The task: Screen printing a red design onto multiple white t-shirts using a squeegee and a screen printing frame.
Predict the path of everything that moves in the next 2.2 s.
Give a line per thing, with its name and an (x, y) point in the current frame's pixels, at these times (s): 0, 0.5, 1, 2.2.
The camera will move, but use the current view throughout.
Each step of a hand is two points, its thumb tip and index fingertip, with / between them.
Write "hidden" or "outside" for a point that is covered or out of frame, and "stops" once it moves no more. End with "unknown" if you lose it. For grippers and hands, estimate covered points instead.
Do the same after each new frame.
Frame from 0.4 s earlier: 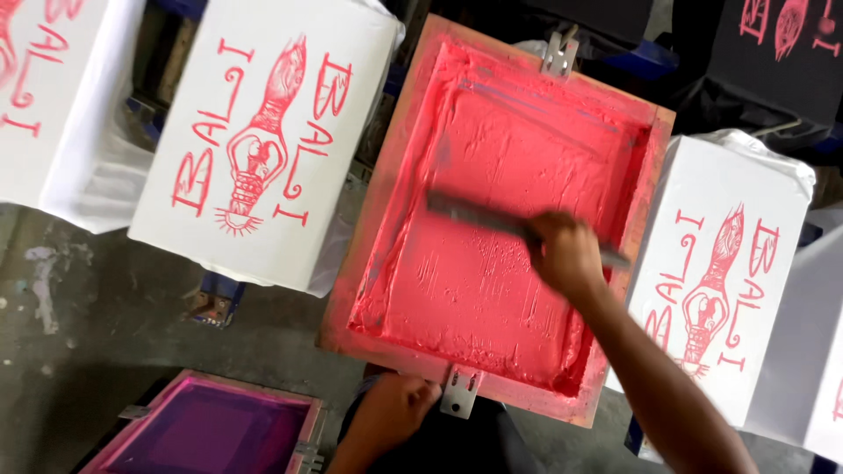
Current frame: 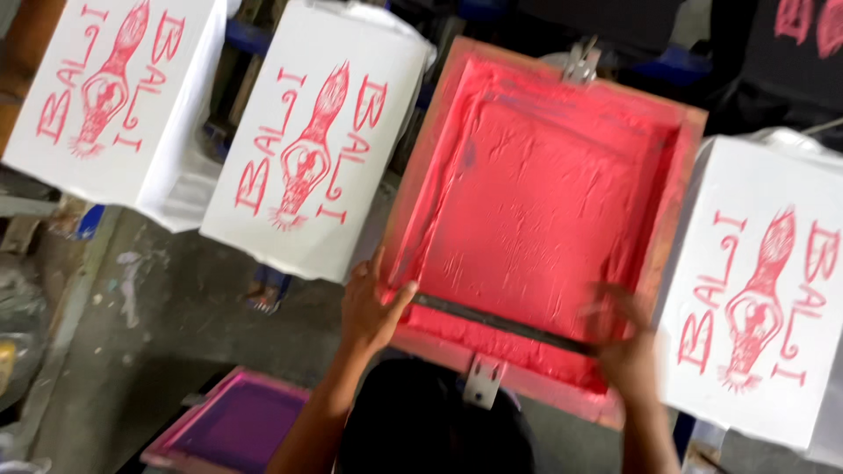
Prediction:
wooden screen printing frame with red ink: (540, 230) (555, 256) (524, 230) (516, 222)
dark squeegee: (507, 325) (538, 362) (496, 329) (487, 323)
left hand: (412, 286)/(380, 246) (425, 314)/(396, 261) (376, 283)/(348, 240) (391, 284)/(373, 241)
right hand: (605, 312)/(590, 299) (675, 384)/(651, 412) (655, 373)/(628, 386) (624, 360)/(603, 374)

